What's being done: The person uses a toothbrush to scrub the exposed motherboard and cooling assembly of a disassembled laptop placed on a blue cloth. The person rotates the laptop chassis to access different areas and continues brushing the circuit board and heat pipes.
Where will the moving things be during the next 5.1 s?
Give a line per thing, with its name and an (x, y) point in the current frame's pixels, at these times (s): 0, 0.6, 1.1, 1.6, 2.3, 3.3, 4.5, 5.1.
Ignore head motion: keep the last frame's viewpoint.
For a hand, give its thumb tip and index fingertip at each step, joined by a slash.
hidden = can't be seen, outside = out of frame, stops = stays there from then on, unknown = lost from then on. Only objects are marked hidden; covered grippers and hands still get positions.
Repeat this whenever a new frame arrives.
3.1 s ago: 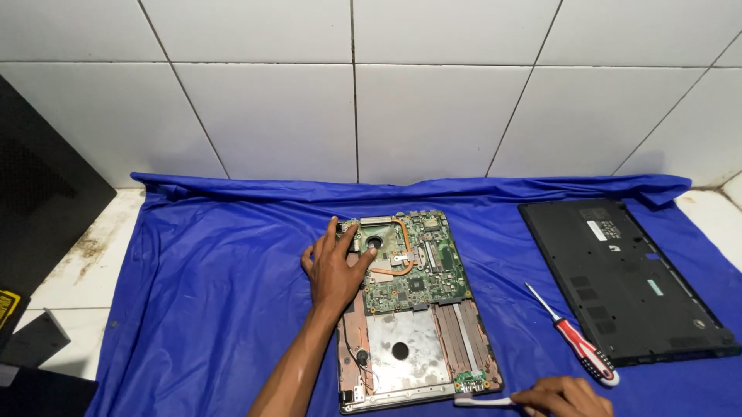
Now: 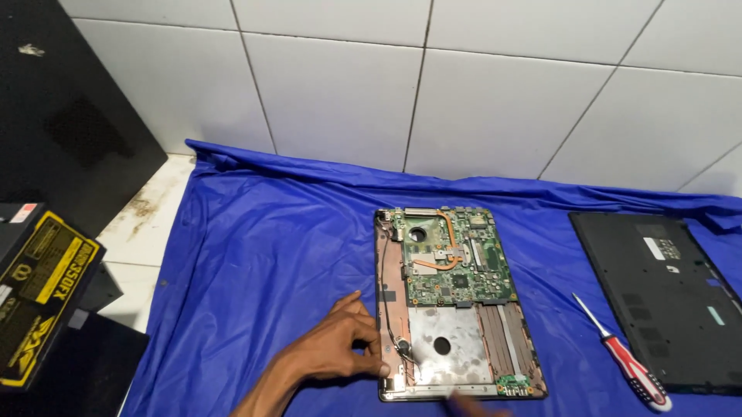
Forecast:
white toothbrush: hidden (457, 312) (419, 297) (409, 291) (433, 298) (524, 333) (502, 369) (501, 367)
open laptop chassis with exposed motherboard: (454, 301) (449, 298) (453, 298) (452, 295) (452, 298) (452, 305) (485, 319) (485, 319)
left hand: (387, 373)/(374, 361) (400, 336)/(404, 308) (405, 318)/(410, 288) (402, 319)/(410, 290) (391, 303)/(399, 281) (366, 246)/(349, 256) (409, 280)/(414, 248) (404, 282)/(412, 249)

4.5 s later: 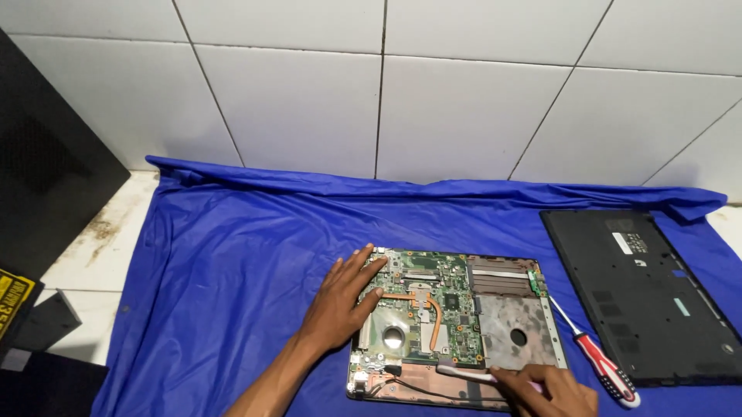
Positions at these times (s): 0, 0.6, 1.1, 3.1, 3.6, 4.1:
white toothbrush: (478, 375) (477, 372) (490, 371) hidden (419, 322) (384, 349)
left hand: (380, 290)/(384, 257) (375, 293)/(382, 259) (374, 293)/(382, 260) (373, 298)/(379, 263) (365, 301)/(378, 266) (361, 306)/(375, 269)
right hand: (508, 391)/(493, 363) (503, 383)/(487, 359) (520, 388)/(513, 364) unknown

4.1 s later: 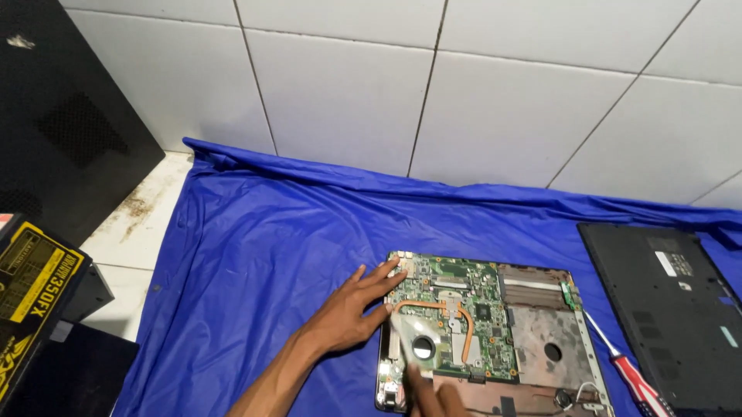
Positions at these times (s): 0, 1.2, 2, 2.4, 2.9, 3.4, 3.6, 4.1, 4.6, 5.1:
white toothbrush: (409, 353) (407, 404) (438, 334) (432, 302) (428, 294) (434, 298) (429, 299) (419, 283) (403, 305) (475, 300)
left hand: (390, 308)/(407, 271) (394, 308)/(405, 274) (384, 315)/(383, 257) (383, 314)/(387, 266) stops
right hand: (416, 388)/(411, 355) outside/(422, 396) (479, 370)/(453, 335) (460, 337)/(440, 303) (446, 330)/(440, 299) (430, 343)/(433, 305) (424, 341)/(427, 304) (413, 325)/(418, 296) (402, 344)/(403, 312) (475, 330)/(476, 302)

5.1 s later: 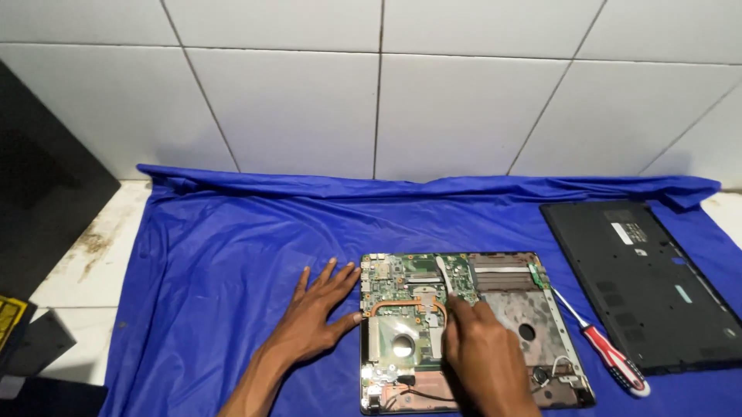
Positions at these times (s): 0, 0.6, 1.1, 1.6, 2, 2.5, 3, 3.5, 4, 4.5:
white toothbrush: (449, 288) (468, 307) (480, 350) (486, 349) (494, 384) (516, 368) (503, 369) (483, 379) (494, 375) (490, 376)
left hand: (361, 314)/(359, 267) (360, 314)/(359, 267) (384, 319)/(388, 273) (389, 326)/(391, 278) stops
right hand: (451, 318)/(450, 291) (474, 343)/(472, 316) (482, 391)/(477, 363) (489, 391)/(486, 380) (501, 371)/(494, 344) (550, 393)/(531, 373) (540, 380)/(519, 370) (522, 387)/(506, 377) (528, 377)/(513, 378) (526, 379)/(514, 374)

